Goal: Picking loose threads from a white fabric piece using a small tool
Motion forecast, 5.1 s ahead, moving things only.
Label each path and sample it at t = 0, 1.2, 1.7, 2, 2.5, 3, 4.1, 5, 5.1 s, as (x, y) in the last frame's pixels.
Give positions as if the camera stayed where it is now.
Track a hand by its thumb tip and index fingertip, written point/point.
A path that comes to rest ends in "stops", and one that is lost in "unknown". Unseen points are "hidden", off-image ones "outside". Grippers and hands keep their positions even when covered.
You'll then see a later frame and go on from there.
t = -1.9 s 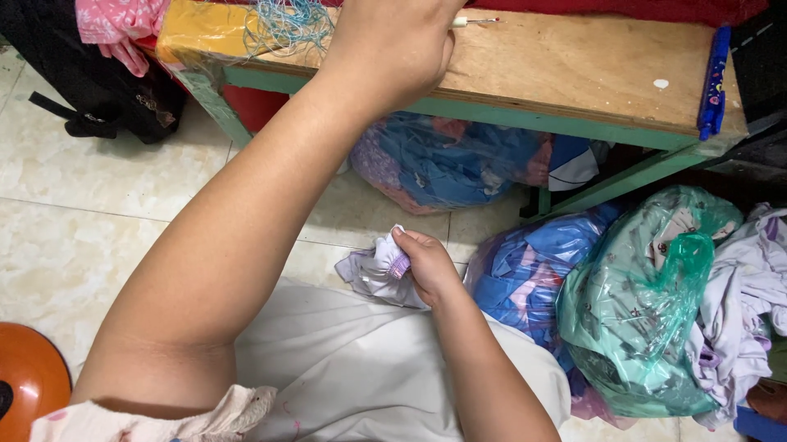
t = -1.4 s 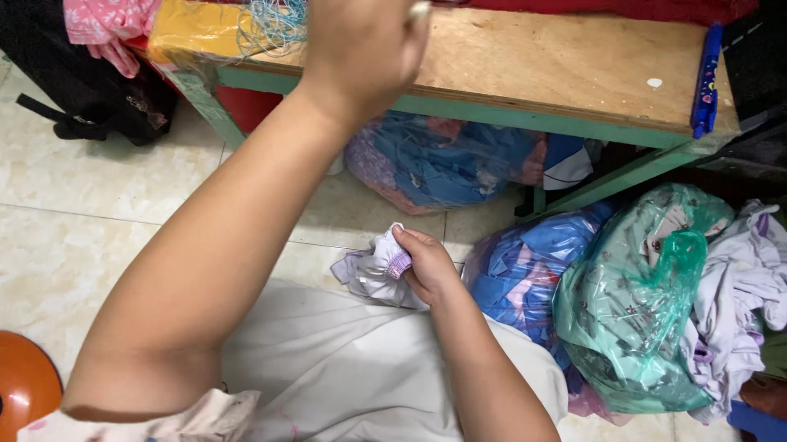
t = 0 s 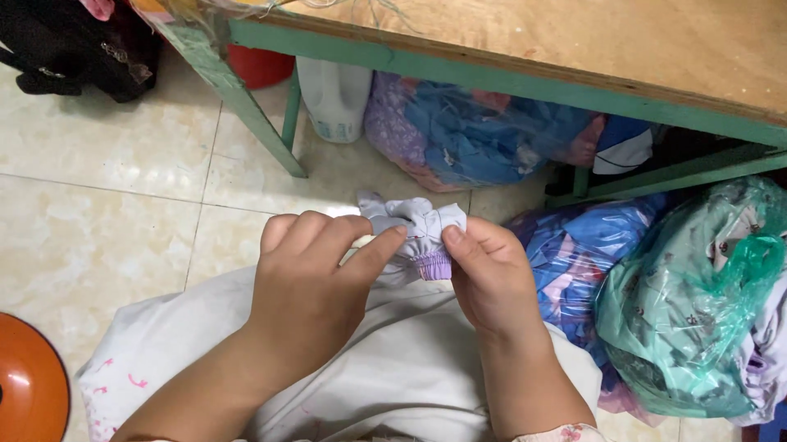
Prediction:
white fabric piece with purple cuff: (418, 233) (408, 228) (407, 228) (405, 229) (404, 227) (400, 234) (397, 236) (394, 239) (391, 241)
left hand: (355, 243)/(400, 232) (345, 251)/(393, 232) (348, 253)/(397, 230) (350, 249)/(391, 229) (358, 248)/(399, 238) (343, 246)/(384, 220) (350, 239)/(386, 222) (363, 231)/(384, 214) (366, 225)/(380, 202)
right hand: (449, 232)/(431, 250) (424, 242)/(418, 247) (421, 241)/(418, 249) (420, 243)/(414, 245) (419, 243)/(411, 244) (418, 246)/(409, 244) (415, 249)/(404, 244) (411, 252)/(399, 244) (410, 253)/(398, 246)

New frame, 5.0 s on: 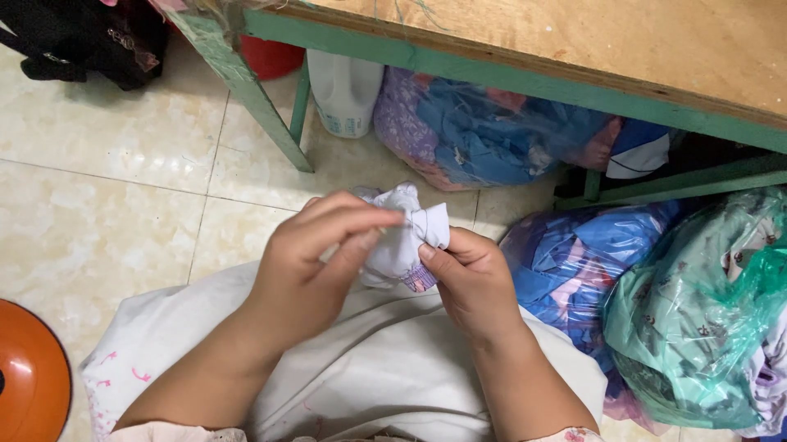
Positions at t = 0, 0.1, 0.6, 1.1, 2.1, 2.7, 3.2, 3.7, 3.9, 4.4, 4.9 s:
white fabric piece with purple cuff: (403, 238) (400, 240) (414, 239) (414, 236) (413, 232) (411, 231) (411, 230) (409, 232) (408, 231) (418, 229) (416, 230)
small white-handled seam ripper: hidden (354, 214) hidden hidden hidden hidden hidden (389, 259) (391, 266) (404, 236) (403, 238)
left hand: (375, 231)/(397, 214) (377, 224)/(392, 201) (401, 251)/(402, 225) (365, 247)/(400, 228) (363, 243)/(398, 225) (362, 245)/(395, 225) (378, 244)/(408, 235) (396, 247)/(399, 246) (396, 247)/(396, 253) (385, 243)/(406, 229) (379, 246)/(404, 228)
right hand: (421, 252)/(409, 244) (419, 253)/(407, 245) (430, 247)/(422, 249) (444, 244)/(431, 255) (439, 245)/(427, 249) (436, 246)/(426, 251) (434, 247)/(426, 256) (430, 241)/(412, 232) (421, 239)/(413, 237) (447, 240)/(435, 233) (443, 245)/(431, 242)

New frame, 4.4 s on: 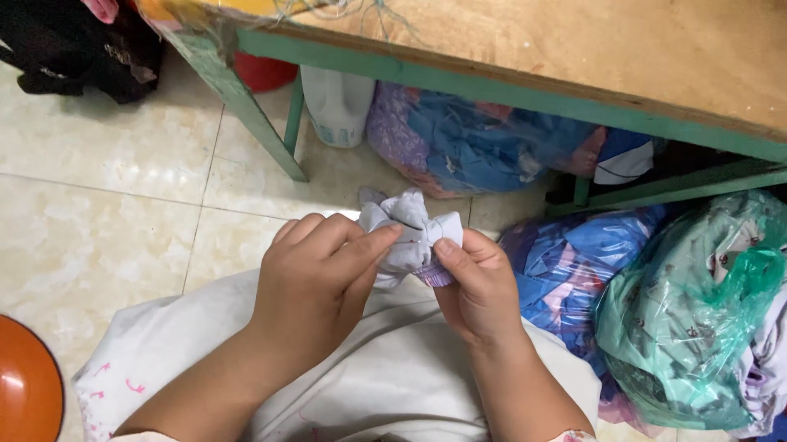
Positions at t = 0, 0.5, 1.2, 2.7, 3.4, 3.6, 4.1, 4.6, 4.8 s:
left hand: (378, 249)/(398, 236) (372, 252)/(395, 235) (375, 252)/(399, 238) (373, 259)/(399, 238) (374, 252)/(397, 236) (373, 250)/(398, 234) (373, 251)/(397, 237) (374, 253)/(399, 239) (382, 267)/(413, 258)
right hand: (439, 246)/(427, 239) (435, 251)/(424, 249) (432, 254)/(420, 246) (437, 245)/(421, 246) (437, 243)/(421, 250) (436, 244)/(420, 249) (433, 246)/(418, 252) (429, 249)/(414, 251) (427, 250)/(413, 241)

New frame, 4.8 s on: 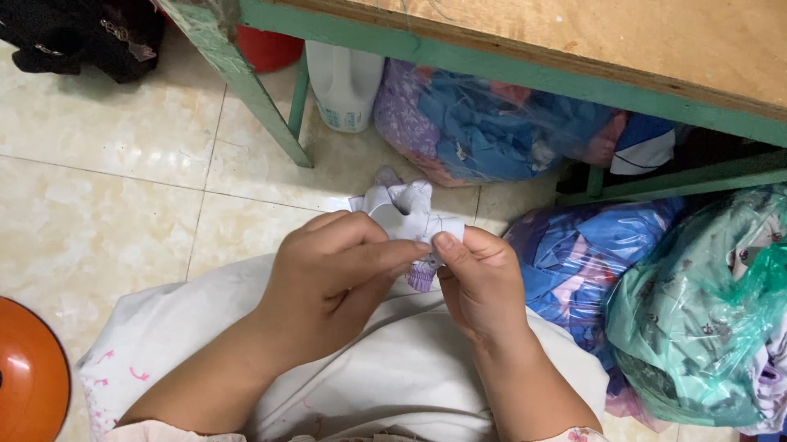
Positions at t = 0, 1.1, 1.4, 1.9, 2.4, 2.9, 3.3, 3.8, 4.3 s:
white fabric piece with purple cuff: (413, 225) (409, 224) (407, 221) (402, 229) (399, 255) (400, 243) (412, 237) stops
small white-handled seam ripper: hidden hidden (400, 266) (409, 292) (357, 226) (361, 203) hidden hidden hidden
left hand: (392, 260)/(426, 251) (390, 254)/(415, 242) (400, 246)/(402, 236) (391, 257)/(400, 264) (390, 238)/(407, 227) (384, 223)/(378, 179) (381, 248)/(399, 233) (392, 261)/(418, 260) (388, 236)/(403, 230)
right hand: (437, 242)/(423, 231) (425, 247)/(418, 236) (430, 240)/(414, 229) (410, 235)/(401, 242) (410, 250)/(402, 257) (427, 242)/(414, 250) (449, 237)/(427, 240) (446, 236)/(433, 246) (446, 237)/(425, 237)

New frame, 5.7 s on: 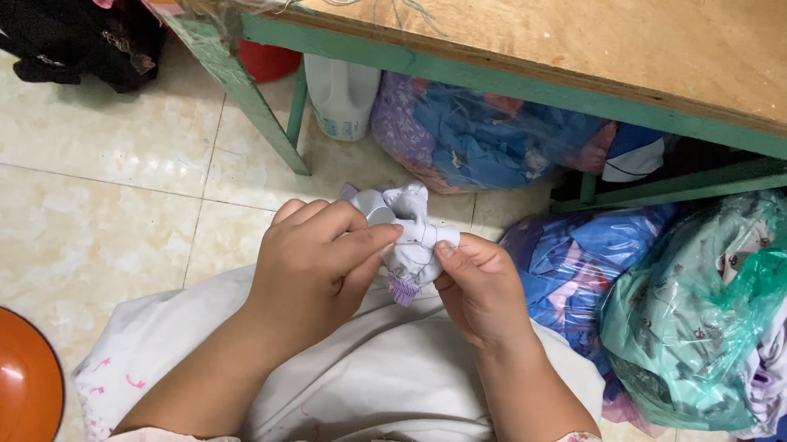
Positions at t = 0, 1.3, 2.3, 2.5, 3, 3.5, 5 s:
white fabric piece with purple cuff: (407, 236) (407, 233) (404, 217) (400, 221) (414, 234) stops
small white-handled seam ripper: hidden hidden (413, 275) (411, 287) (384, 255) (405, 238) (407, 239)
left hand: (381, 241)/(396, 237) (379, 236)/(391, 232) (417, 273)/(403, 253) (410, 276)/(401, 271) (403, 271)/(397, 245) (391, 237)/(398, 225) (394, 237)/(401, 230)
right hand: (438, 247)/(419, 251) (435, 245)/(418, 242) (443, 235)/(422, 231) (438, 232)/(419, 230) (451, 231)/(429, 224) (450, 237)/(423, 232) (446, 237)/(419, 229)

